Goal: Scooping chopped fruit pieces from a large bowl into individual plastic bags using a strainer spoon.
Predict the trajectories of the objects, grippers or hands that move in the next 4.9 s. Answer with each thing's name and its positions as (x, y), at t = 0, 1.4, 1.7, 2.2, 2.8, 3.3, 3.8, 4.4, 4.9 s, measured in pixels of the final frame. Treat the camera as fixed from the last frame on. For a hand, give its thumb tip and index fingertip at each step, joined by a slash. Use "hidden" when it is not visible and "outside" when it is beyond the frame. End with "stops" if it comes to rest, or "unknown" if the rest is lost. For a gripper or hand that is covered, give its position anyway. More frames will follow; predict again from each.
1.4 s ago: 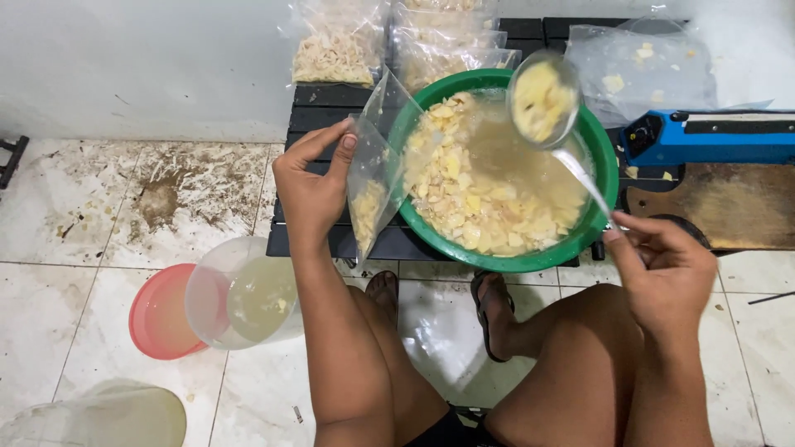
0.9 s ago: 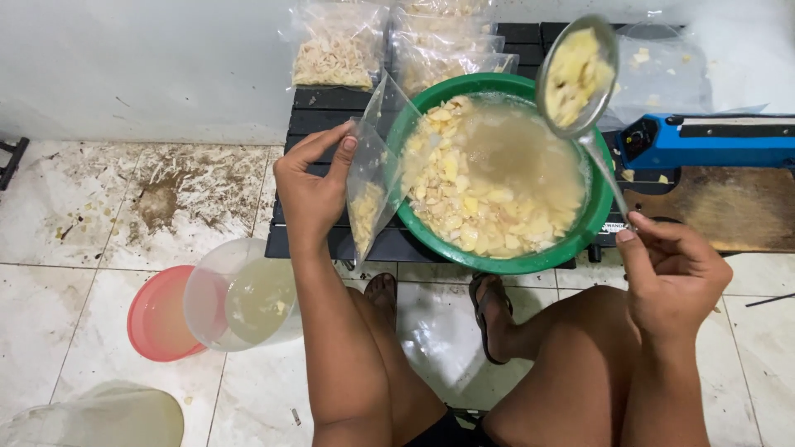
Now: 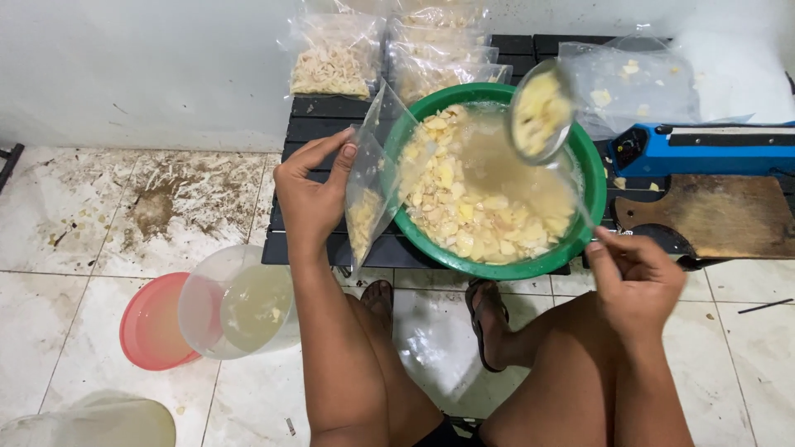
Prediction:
metal strainer spoon: (542, 113) (515, 142) (533, 119) (521, 134) (545, 116) (577, 96) (604, 84) (580, 99) (565, 103)
right hand: (594, 243)/(599, 232) (584, 249)/(586, 235) (589, 241)/(592, 231) (591, 245)/(591, 235) (601, 245)/(605, 235) (615, 239)/(621, 233) (622, 241)/(630, 237) (609, 242)/(616, 237) (603, 243)/(606, 235)

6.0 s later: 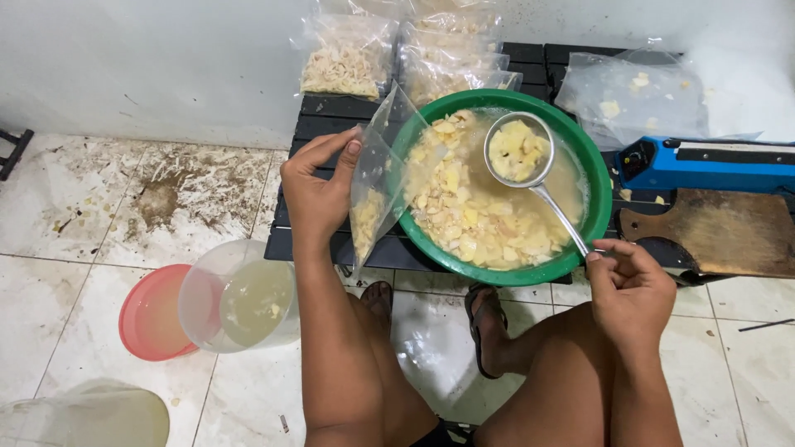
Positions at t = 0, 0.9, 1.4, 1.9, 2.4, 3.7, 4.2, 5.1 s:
metal strainer spoon: (518, 150) (528, 139) (541, 128) (533, 135) (528, 141) (404, 134) (376, 169) (372, 180)
clear plastic bag partly filled with fruit pieces: (379, 181) (379, 182) (377, 181) (378, 180) (377, 181) (355, 196) (354, 202) (355, 209)
left hand: (360, 143)/(359, 129) (360, 143)/(359, 129) (357, 144)/(356, 131) (358, 143)/(358, 130) (356, 142)/(356, 130) (341, 143)/(344, 130) (340, 143)/(347, 131) (349, 146)/(356, 134)
right hand: (597, 255)/(595, 245) (599, 253)/(600, 240) (603, 251)/(610, 236) (601, 254)/(602, 241) (601, 255)/(597, 244) (566, 156)/(563, 144) (513, 171)/(503, 150) (504, 176)/(489, 166)

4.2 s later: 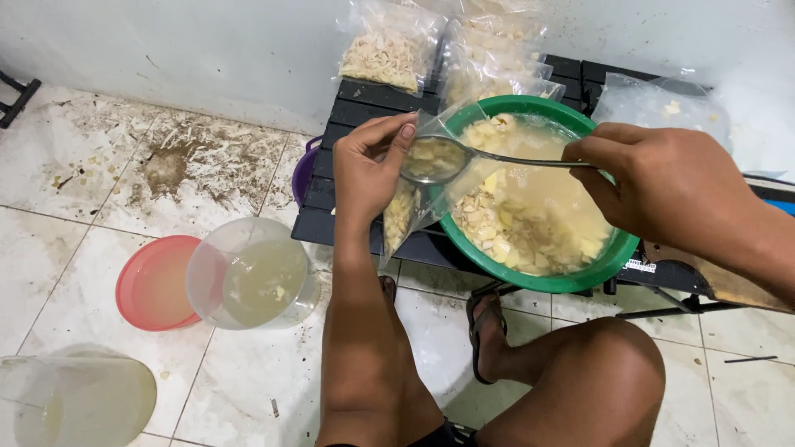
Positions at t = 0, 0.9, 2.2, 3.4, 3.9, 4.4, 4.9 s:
metal strainer spoon: (435, 159) (425, 170) (429, 152) (444, 163) (447, 172) (501, 137) (582, 121)
clear plastic bag partly filled with fruit pieces: (415, 189) (416, 196) (423, 189) (429, 193) (429, 199) (434, 191) (440, 188)
left hand: (413, 128)/(418, 117) (422, 132)/(427, 122) (427, 132)/(432, 126) (430, 131)/(426, 111) (450, 145)/(440, 113) (437, 137)/(434, 127) (447, 143)/(447, 132)
right hand: (578, 177)/(569, 155) (561, 182)/(548, 170) (565, 189)/(556, 176) (570, 206)/(563, 195) (569, 216)/(558, 199) (639, 205)/(632, 195) (694, 215)/(691, 204)

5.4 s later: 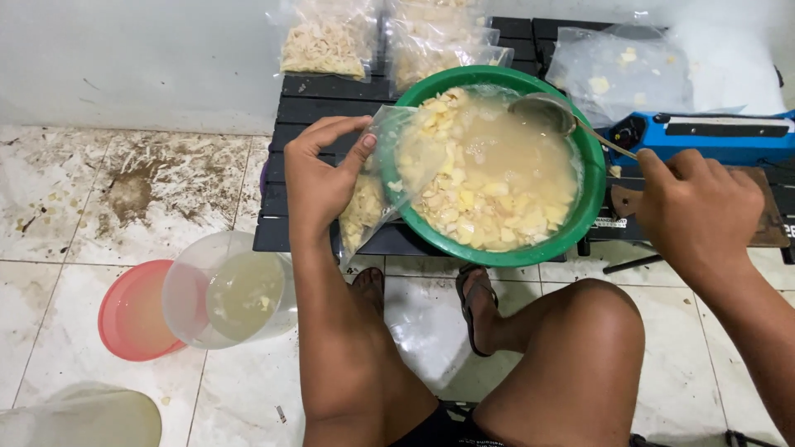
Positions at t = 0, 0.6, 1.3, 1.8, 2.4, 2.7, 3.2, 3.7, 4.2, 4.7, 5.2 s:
metal strainer spoon: (543, 115) (515, 120) (497, 141) (493, 145) (497, 152) (506, 148) (491, 141) (492, 139) (495, 139) (501, 128) (544, 54)
right hand: (679, 187)/(640, 158) (604, 179)/(595, 166) (596, 185)/(588, 179) (597, 189)/(587, 181) (610, 196)/(600, 191) (606, 185)/(597, 183) (601, 185)/(592, 181) (598, 185)/(588, 179) (606, 185)/(595, 178) (622, 180)/(608, 176) (651, 159)/(651, 141)

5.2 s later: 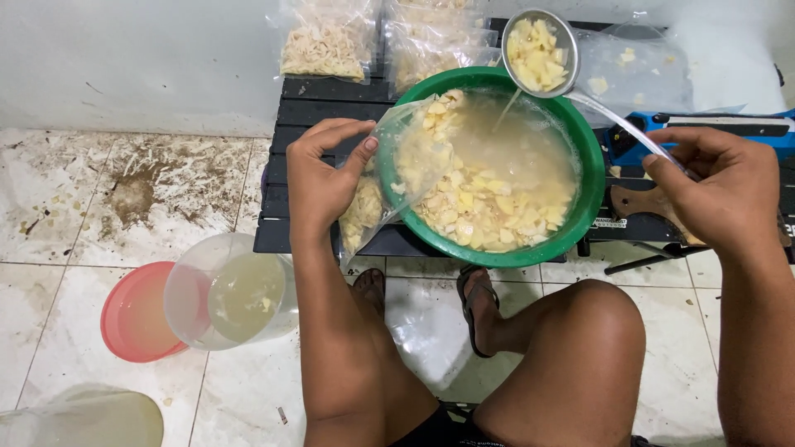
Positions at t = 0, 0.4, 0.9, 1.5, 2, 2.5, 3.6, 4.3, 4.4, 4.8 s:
metal strainer spoon: (540, 55) (498, 135) (499, 142) (497, 140) (518, 87) (548, 42) (536, 118) (544, 116) stops
clear plastic bag partly filled with fruit pieces: (386, 178) (385, 178) (386, 179) (386, 177) (386, 176) (386, 175) (385, 178) (401, 174) (402, 172) (376, 166)
left hand: (378, 137)/(375, 127) (378, 138)/(375, 128) (379, 138)/(376, 128) (380, 138)/(378, 128) (378, 137)/(377, 126) (379, 136)/(376, 127) (372, 135)/(373, 126) (382, 139)/(418, 116) (398, 135)/(408, 135) (414, 145)/(363, 167)
right hand: (649, 158)/(649, 141) (606, 197)/(600, 182) (600, 202)/(594, 184) (600, 198)/(592, 182) (625, 178)/(618, 160) (634, 173)/(631, 150) (600, 220)/(598, 210) (605, 216)/(603, 205) stops

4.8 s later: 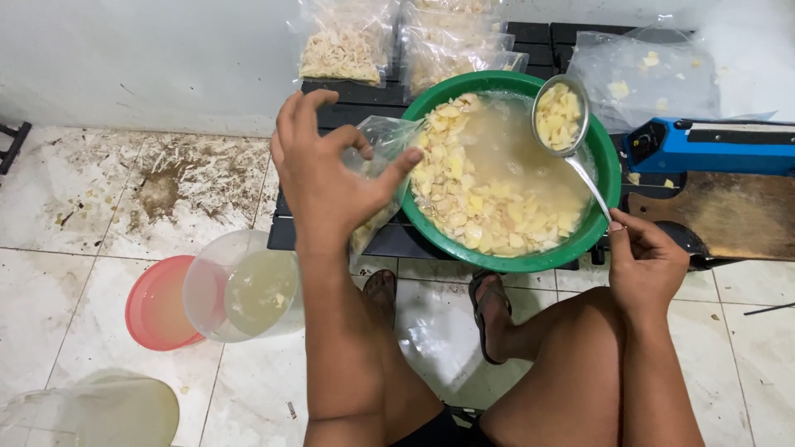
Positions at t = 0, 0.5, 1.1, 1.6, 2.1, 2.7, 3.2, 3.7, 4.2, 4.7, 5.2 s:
clear plastic bag partly filled with fruit pieces: (383, 168) (393, 149) (383, 168) (356, 164) (357, 160) (355, 161) (366, 158) (366, 160) (357, 169) (389, 147) (391, 145)
left hand: (420, 148)/(370, 168) (410, 154)/(385, 182) (397, 143)/(406, 151) (323, 125)/(287, 82) (316, 139)/(248, 96) (325, 133)/(318, 135) (363, 154)/(346, 123) (356, 129)/(352, 124) (312, 122)/(314, 104) (365, 128)/(383, 125) (352, 124)/(375, 125)

